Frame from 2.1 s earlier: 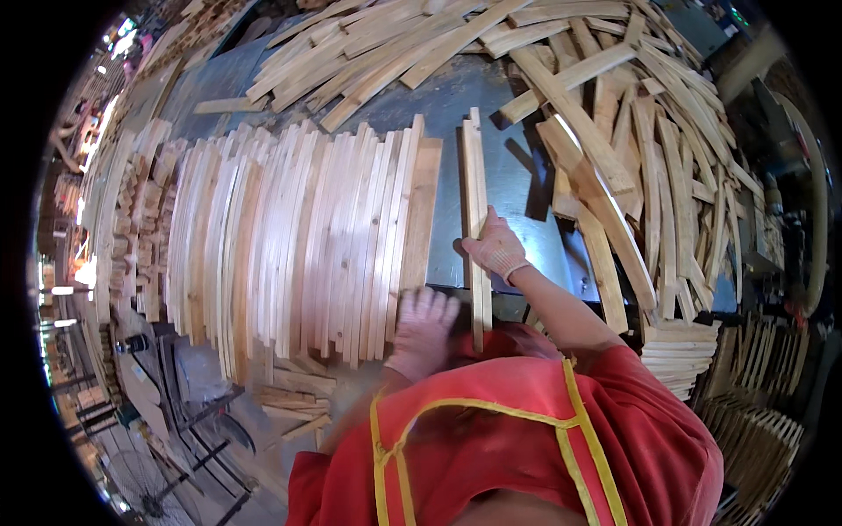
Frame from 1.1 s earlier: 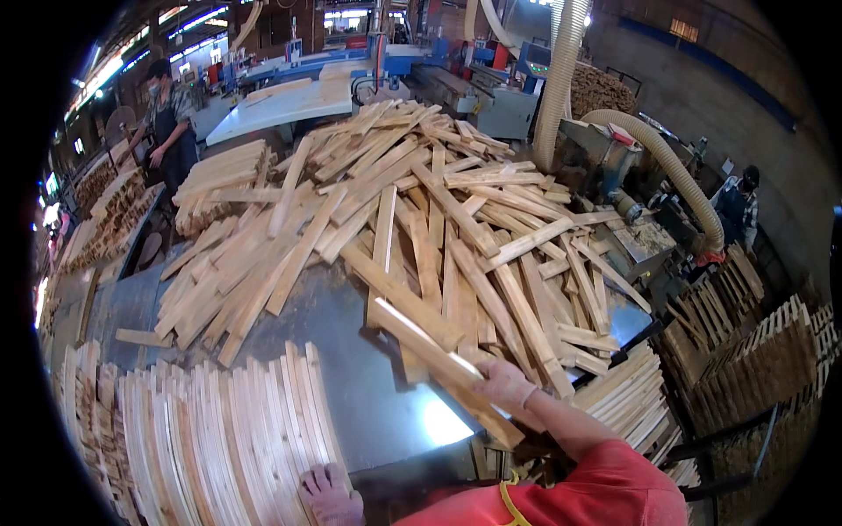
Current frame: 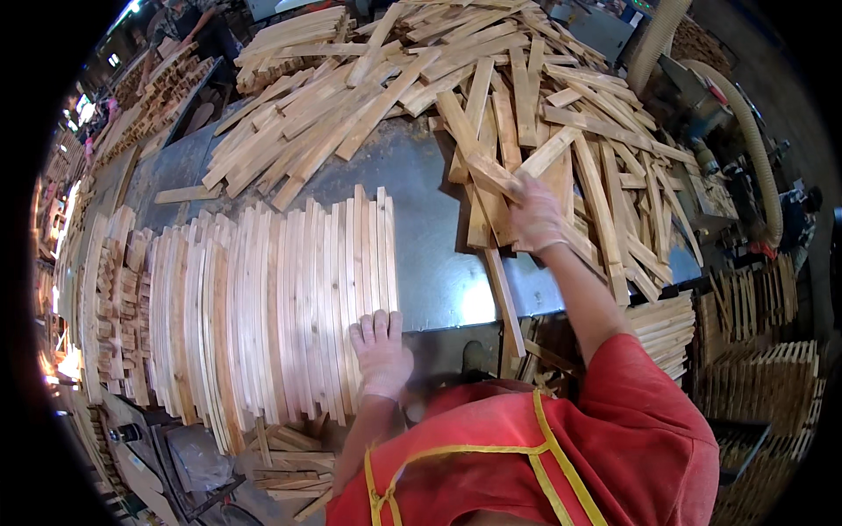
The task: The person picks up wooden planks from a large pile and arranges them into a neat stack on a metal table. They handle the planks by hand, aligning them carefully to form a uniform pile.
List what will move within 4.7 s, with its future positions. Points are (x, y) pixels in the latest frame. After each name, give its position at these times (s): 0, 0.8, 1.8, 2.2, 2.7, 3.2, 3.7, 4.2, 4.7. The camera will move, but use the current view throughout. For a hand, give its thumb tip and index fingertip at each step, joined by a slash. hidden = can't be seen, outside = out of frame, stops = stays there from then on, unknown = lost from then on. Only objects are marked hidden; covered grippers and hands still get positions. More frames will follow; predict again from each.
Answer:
light brown wooden plank: (529, 201) (547, 134) hidden hidden hidden hidden hidden hidden hidden
flat brown wooden plank: (503, 296) (503, 296) (503, 296) (503, 296) (503, 296) (435, 295) (432, 289) stops
small bunch of yellowish planks: hidden (442, 159) (464, 176) (501, 192) (420, 292) stops
narrow pale wooden plank: hidden hidden hidden hidden hidden (521, 211) (521, 212) (438, 288) (444, 290)
tan wooden plank: hidden hidden hidden hidden hidden hidden hidden (502, 188) (485, 192)
left hand: (407, 350)/(393, 314) (401, 354)/(391, 318) (421, 342)/(407, 308) (421, 343)/(408, 309) (439, 340)/(411, 304) (450, 336)/(427, 304) (449, 342)/(433, 306) (457, 332)/(435, 298) (455, 334)/(440, 300)
right hand: (514, 206)/(520, 182) (445, 187)/(438, 163) (448, 198)/(453, 161) (501, 207)/(500, 171) (434, 308)/(437, 287) (445, 308)/(444, 289) (514, 216)/(519, 184) (460, 313)/(451, 298) (499, 205)/(499, 185)

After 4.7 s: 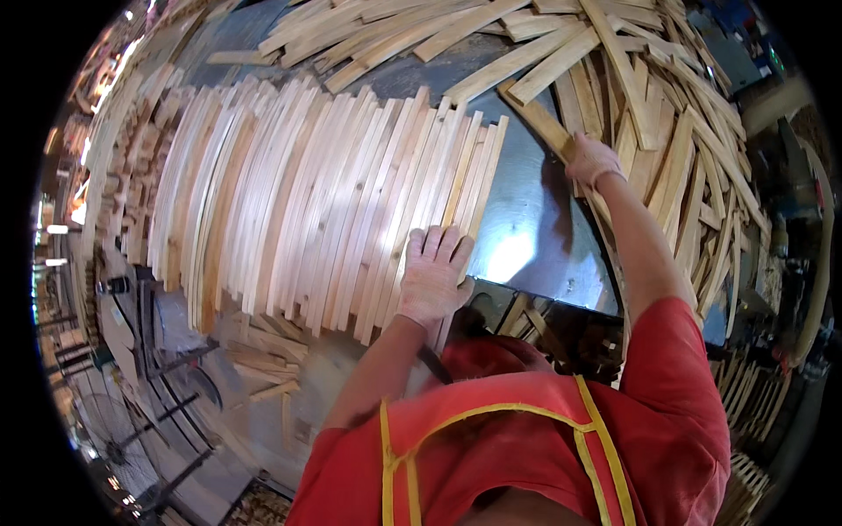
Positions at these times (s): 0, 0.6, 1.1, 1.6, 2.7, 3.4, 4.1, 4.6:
tan wooden plank: (563, 147) (480, 243) (491, 243) (482, 244) hidden hidden hidden hidden
yellow-edged wooden plank: hidden (440, 245) (440, 245) (448, 256) (467, 222) (238, 209) (213, 223) (212, 226)
left hand: (471, 284)/(469, 241) (396, 349)/(390, 353) (426, 354)/(433, 350) (416, 354)/(431, 358) (443, 370)/(446, 344) (250, 259)/(245, 246) (249, 252)/(224, 221) (454, 320)/(454, 283)
right hand: (572, 168)/(580, 146) (483, 245)/(482, 237) (485, 248)/(492, 232) (466, 241)/(493, 213) (468, 182)/(459, 187) (439, 219)/(445, 168) (476, 248)/(488, 238) (513, 128)/(511, 123)

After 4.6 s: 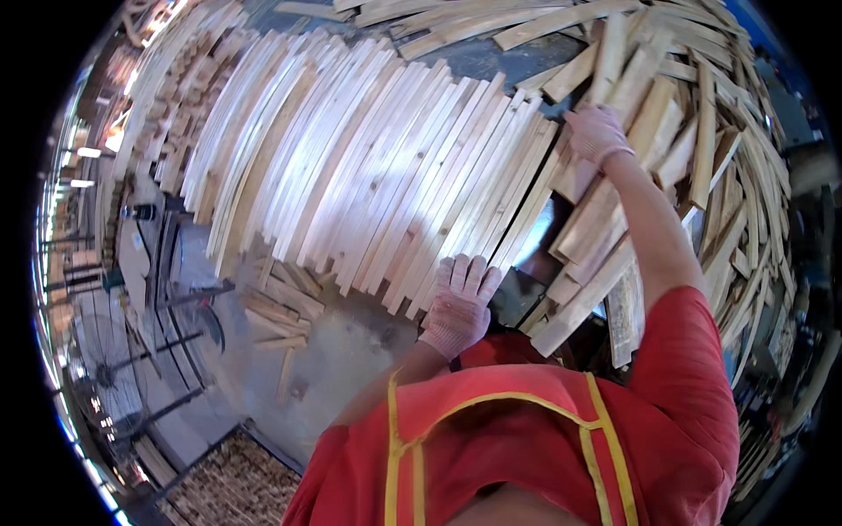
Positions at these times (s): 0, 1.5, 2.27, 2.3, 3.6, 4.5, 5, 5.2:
wide bundle of pale planks: (489, 191) (527, 213) (566, 255) (552, 259) (474, 202) (468, 262) (396, 293) (289, 331)
left hand: (486, 309)/(494, 272) (506, 217)/(473, 198) (489, 213)/(491, 159) (474, 217)/(479, 169) (375, 285)/(383, 293) (408, 342)/(385, 297) (371, 369)/(334, 310) (316, 415)/(263, 361)
right hand: (575, 132)/(573, 127) (550, 210)/(557, 211) (626, 223)/(629, 206) (605, 226)/(605, 209) (558, 217)/(565, 206) (552, 301)/(560, 281) unknown

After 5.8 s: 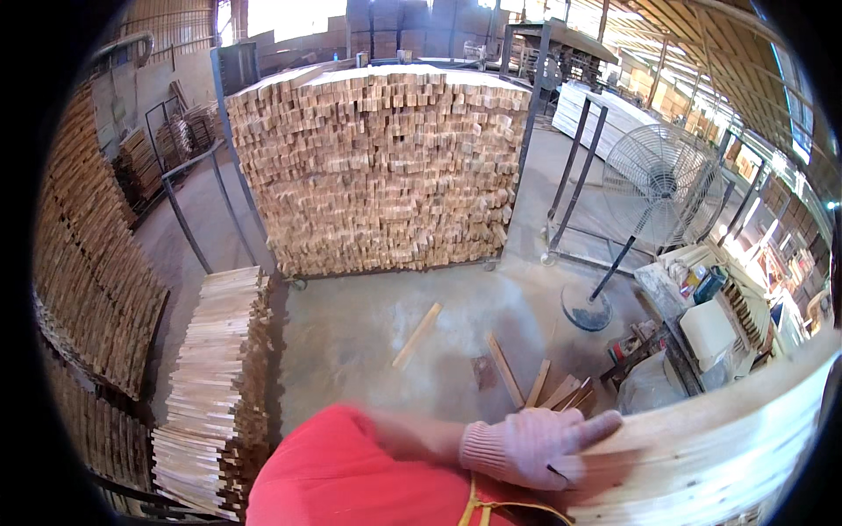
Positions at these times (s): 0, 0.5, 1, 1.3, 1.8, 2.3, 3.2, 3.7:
wide bundle of pale planks: (704, 454) (629, 269) (539, 144) (503, 86) (480, 63) (485, 76) (481, 80) (478, 76)
golden brown wooden plank: hidden hidden hidden hidden hidden (448, 65) (440, 60) (462, 46)
left hand: (563, 479)/(612, 412) (536, 338)/(533, 259) (475, 198)/(456, 151) (471, 103)/(447, 78) (460, 54)/(448, 55) (458, 62)/(442, 57) (437, 63)/(424, 57) (463, 49)/(449, 43)

